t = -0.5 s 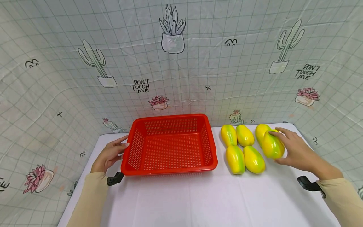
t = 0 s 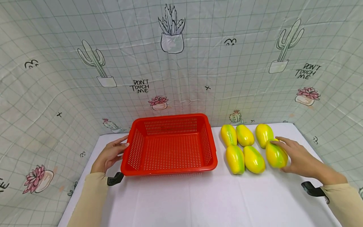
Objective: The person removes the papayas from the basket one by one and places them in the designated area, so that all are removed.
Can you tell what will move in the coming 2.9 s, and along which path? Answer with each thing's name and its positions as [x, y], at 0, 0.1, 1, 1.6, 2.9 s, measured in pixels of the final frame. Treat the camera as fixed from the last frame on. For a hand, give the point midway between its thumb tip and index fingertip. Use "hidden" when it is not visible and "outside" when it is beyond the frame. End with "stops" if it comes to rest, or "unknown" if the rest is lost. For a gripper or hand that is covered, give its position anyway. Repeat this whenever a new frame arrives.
right hand: [274, 156] [274, 157] [271, 161] [271, 160] [274, 148]

